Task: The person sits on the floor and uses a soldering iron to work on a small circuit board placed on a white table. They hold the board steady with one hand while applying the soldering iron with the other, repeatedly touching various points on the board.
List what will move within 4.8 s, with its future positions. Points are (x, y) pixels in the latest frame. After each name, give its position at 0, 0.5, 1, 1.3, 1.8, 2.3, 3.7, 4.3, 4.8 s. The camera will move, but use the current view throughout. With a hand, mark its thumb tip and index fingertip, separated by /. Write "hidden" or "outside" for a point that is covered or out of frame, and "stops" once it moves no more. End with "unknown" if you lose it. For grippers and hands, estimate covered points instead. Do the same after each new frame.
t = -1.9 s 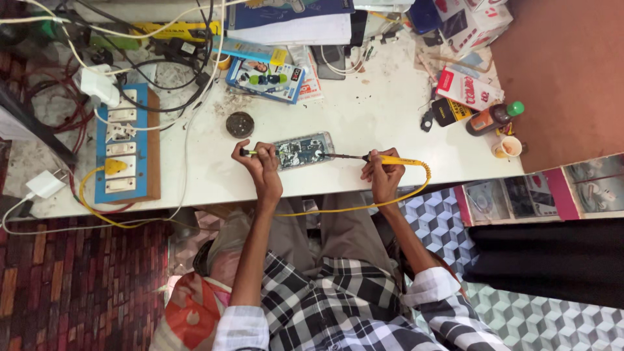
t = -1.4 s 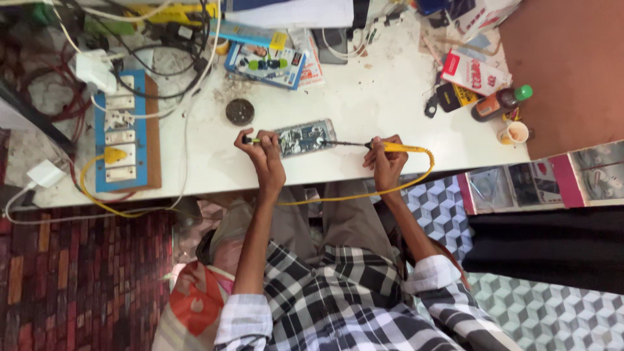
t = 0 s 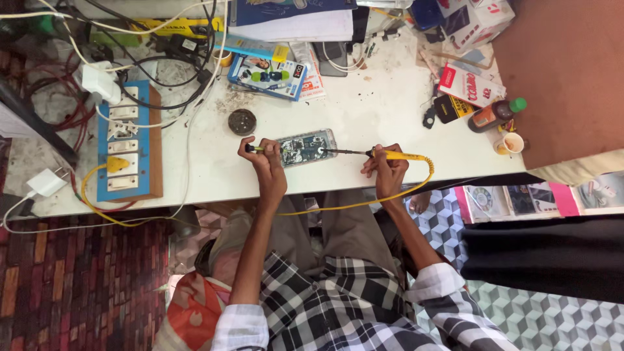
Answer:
right hand: (380, 146)/(377, 155) (382, 148)/(379, 157) (389, 139)/(387, 151) stops

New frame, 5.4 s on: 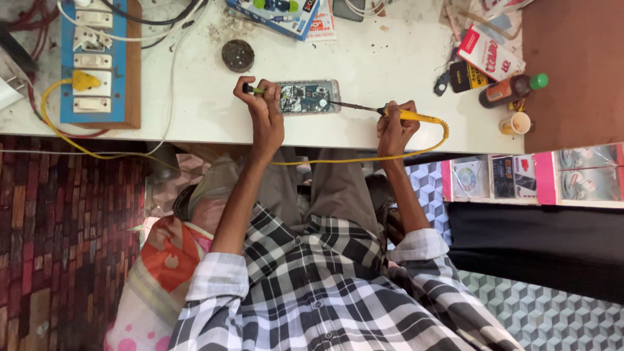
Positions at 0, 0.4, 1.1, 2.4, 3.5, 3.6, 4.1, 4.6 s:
yellow soldering iron: (388, 112) (389, 113) (387, 110) (381, 104) (387, 107) (383, 112) (389, 109) (419, 112)
small green and black screwdriver: (258, 90) (258, 88) (258, 86) (259, 85) (253, 85) (250, 100) (251, 96) (242, 91)
left hand: (271, 85)/(260, 78) (271, 86)/(260, 79) (270, 84)/(260, 76) (272, 82)/(261, 74) (271, 88)/(273, 83) (261, 85)/(248, 79) (263, 88)/(250, 81) (255, 86)/(241, 80)
right hand: (395, 100)/(395, 113) (393, 102)/(395, 115) (393, 100)/(393, 114) (384, 94)/(382, 105) (387, 96)/(382, 105) (389, 99)/(384, 103) (385, 106)/(386, 102) (433, 121)/(419, 109)

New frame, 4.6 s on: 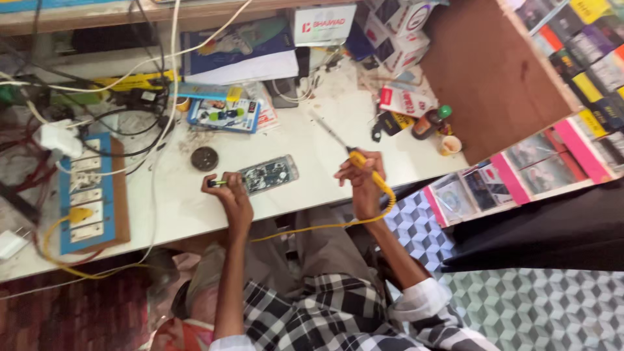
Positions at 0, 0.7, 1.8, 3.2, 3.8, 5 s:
yellow soldering iron: (356, 156) (359, 171) (330, 179) (344, 162) (341, 161) (337, 167)
small green and black screwdriver: (221, 182) (218, 176) (226, 179) (225, 168) stops
left hand: (231, 175)/(219, 174) (228, 175)/(217, 173) (235, 173)/(226, 172) (234, 165)/(223, 160) (235, 169)/(225, 165) (238, 166)/(227, 163)
right hand: (368, 159)/(357, 154) (356, 177)/(362, 174) (315, 177)/(329, 173) (360, 159)/(342, 160) (347, 156)/(340, 159) (343, 157)/(337, 166)

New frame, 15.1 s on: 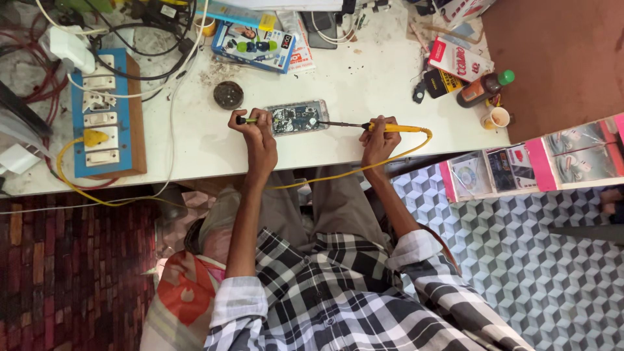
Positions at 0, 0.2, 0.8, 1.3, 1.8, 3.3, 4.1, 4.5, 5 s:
right hand: (383, 115)/(372, 125) (382, 114)/(373, 124) (385, 117)/(378, 127) (383, 116)/(376, 126) (380, 117)/(373, 126) (371, 112)/(364, 119) (382, 111)/(372, 120) (381, 114)/(371, 124) (374, 113)/(365, 122)

